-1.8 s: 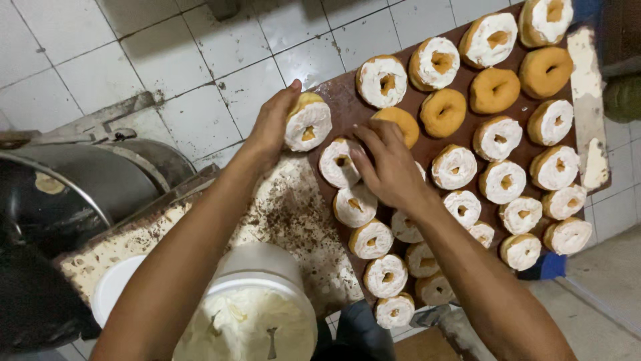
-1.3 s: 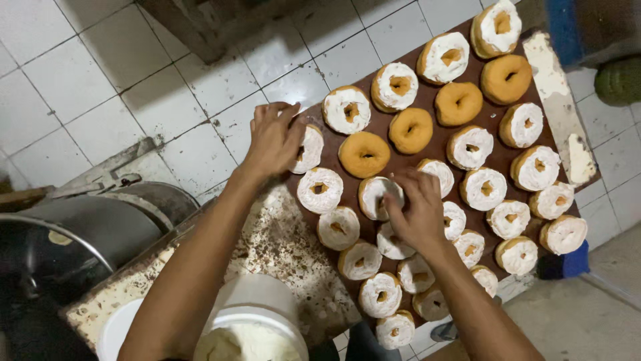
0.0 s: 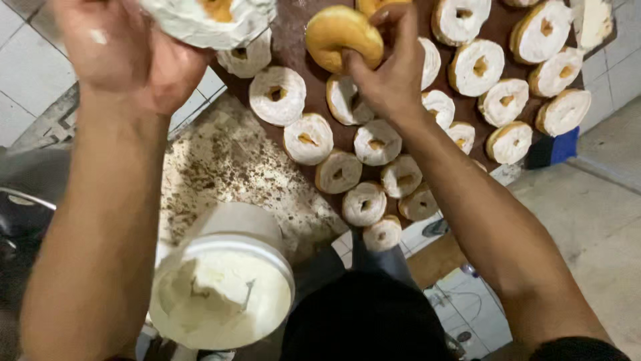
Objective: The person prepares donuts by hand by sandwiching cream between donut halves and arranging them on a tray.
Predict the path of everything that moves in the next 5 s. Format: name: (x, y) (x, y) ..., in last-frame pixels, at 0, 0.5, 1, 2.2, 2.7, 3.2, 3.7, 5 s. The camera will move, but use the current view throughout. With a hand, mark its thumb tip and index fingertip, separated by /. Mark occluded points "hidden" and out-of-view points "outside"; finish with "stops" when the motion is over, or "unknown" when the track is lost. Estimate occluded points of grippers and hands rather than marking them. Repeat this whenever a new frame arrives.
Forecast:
thickly frosted donut: hidden (340, 344) outside outside outside outside outside outside
golden donut: (344, 39) (495, 242) (535, 315) outside outside outside outside outside
right hand: (354, 53)/(376, 26) (515, 249)/(485, 210) (567, 333)/(535, 289) outside outside outside outside outside

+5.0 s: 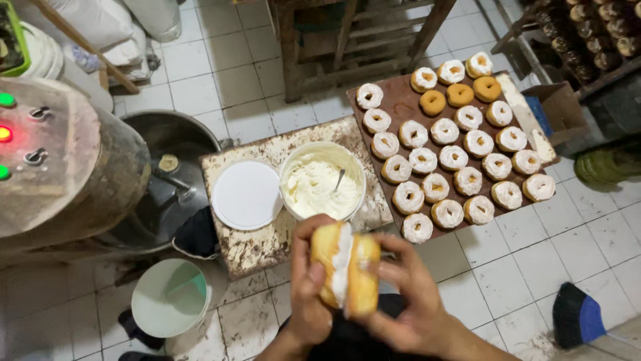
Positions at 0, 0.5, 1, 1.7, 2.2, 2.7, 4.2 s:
thickly frosted donut: (332, 264) (372, 245) (368, 267) (376, 274) (378, 259) (379, 266) (453, 334)
golden donut: (363, 276) (422, 263) (403, 256) (404, 252) (414, 285) (408, 275) (460, 321)
left hand: (322, 266)/(331, 223) (368, 247)/(367, 213) (359, 267)/(364, 227) (370, 287)/(373, 242) (371, 258)/(378, 223) (377, 273)/(375, 234) (448, 345)/(430, 299)
right hand: (361, 310)/(368, 257) (422, 305)/(432, 241) (394, 293)/(401, 240) (403, 287)/(407, 236) (407, 326)/(413, 281) (412, 317)/(417, 263) outside/(492, 329)

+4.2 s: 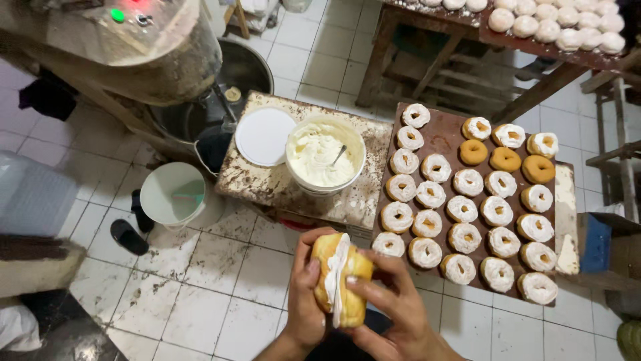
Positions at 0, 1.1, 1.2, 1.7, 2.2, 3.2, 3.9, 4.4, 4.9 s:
thickly frosted donut: (330, 271) (314, 289) (315, 285) (354, 234) (408, 149) (458, 121) (444, 114) stops
golden donut: (355, 288) (432, 250) (449, 236) (432, 144) (443, 139) stops
thickly frosted donut: (477, 128) (477, 128) (477, 128) (477, 128) (477, 128) (477, 128) (487, 138) (473, 117) (340, 193)
golden donut: (473, 152) (473, 152) (473, 152) (473, 152) (473, 152) (473, 152) (473, 152) (473, 152) (441, 189)
left hand: (316, 266)/(332, 239) (278, 271)/(312, 261) (279, 254)/(310, 247) (319, 189)/(338, 194) (398, 104)/(411, 122) (468, 104)/(454, 101) (491, 128)/(484, 129) (456, 99)/(473, 104) (314, 175)/(345, 163)
right hand: (352, 319)/(357, 274) (475, 238)/(427, 233) (486, 221)/(448, 218) (432, 123)/(425, 137) (473, 119)/(468, 114) (515, 197)/(508, 188) (488, 239)/(483, 230) (479, 151)/(488, 138) (444, 189)/(446, 175)

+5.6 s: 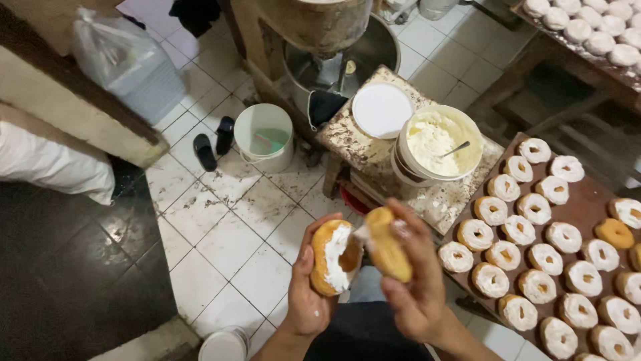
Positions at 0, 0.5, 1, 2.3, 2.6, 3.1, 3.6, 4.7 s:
thickly frosted donut: (334, 257) (375, 208) (387, 147) (321, 103) (324, 104) (328, 101) (317, 106) (349, 139)
golden donut: (388, 245) (407, 219) (412, 193) (342, 173) (352, 171) (338, 179) (335, 184) (407, 190)
left hand: (306, 244)/(335, 218) (366, 187)/(380, 165) (380, 107)/(401, 104) (301, 63)/(332, 59) (307, 62)/(338, 62) (312, 63)/(342, 58) (297, 66)/(331, 62) (325, 115)/(342, 86)
right hand: (392, 274)/(399, 222) (404, 221)/(414, 177) (416, 164)/(442, 114) (320, 116)/(352, 68) (328, 119)/(360, 77) (326, 119)/(354, 73) (318, 125)/(346, 79) (364, 144)/(396, 118)

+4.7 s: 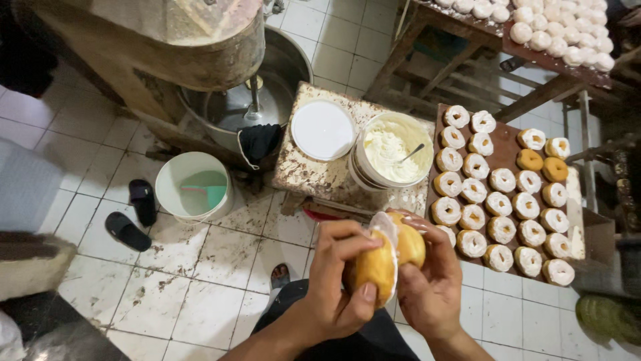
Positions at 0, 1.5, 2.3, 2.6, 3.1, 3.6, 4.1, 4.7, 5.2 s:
thickly frosted donut: (375, 263) (358, 261) (381, 254) (396, 237) (421, 209) (470, 213) (521, 203) (430, 222) (363, 199)
golden donut: (407, 244) (391, 264) (416, 256) (447, 264) (442, 222) (490, 219) (510, 231) (462, 212) (384, 221)
left hand: (364, 275)/(363, 235) (358, 263)/(361, 231) (381, 270)/(377, 235) (392, 245)/(389, 213) (404, 199)/(416, 182) (455, 198)/(461, 184) (525, 217)/(515, 190) (418, 204)/(428, 195) (348, 186)/(359, 181)
right hand: (401, 274)/(410, 228) (377, 288)/(401, 252) (413, 282)/(434, 242) (471, 267)/(463, 233) (447, 242)/(460, 215) (496, 247)/(508, 222) (540, 237)/(505, 224) (490, 243)/(496, 223) (394, 238)/(401, 224)

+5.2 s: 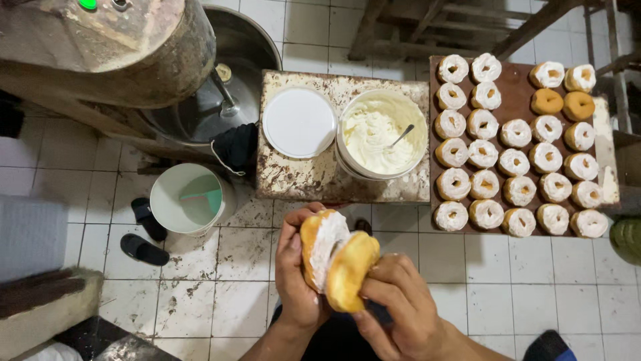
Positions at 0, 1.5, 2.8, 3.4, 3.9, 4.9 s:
thickly frosted donut: (322, 249) (484, 246) (454, 195) (446, 209) (501, 89) (500, 99)
golden donut: (352, 271) (469, 244) (545, 205) (485, 121) (484, 131) (484, 131)
left hand: (299, 241)/(317, 223) (511, 258)/(510, 228) (447, 157)/(476, 166) (444, 173)/(450, 177) (534, 62)/(513, 78) (527, 77)/(520, 82)
right hand: (362, 300)/(368, 280) (514, 251)/(481, 229) (605, 180)/(569, 172) (503, 92)/(493, 102) (607, 146)/(585, 144) (557, 109)/(559, 105)

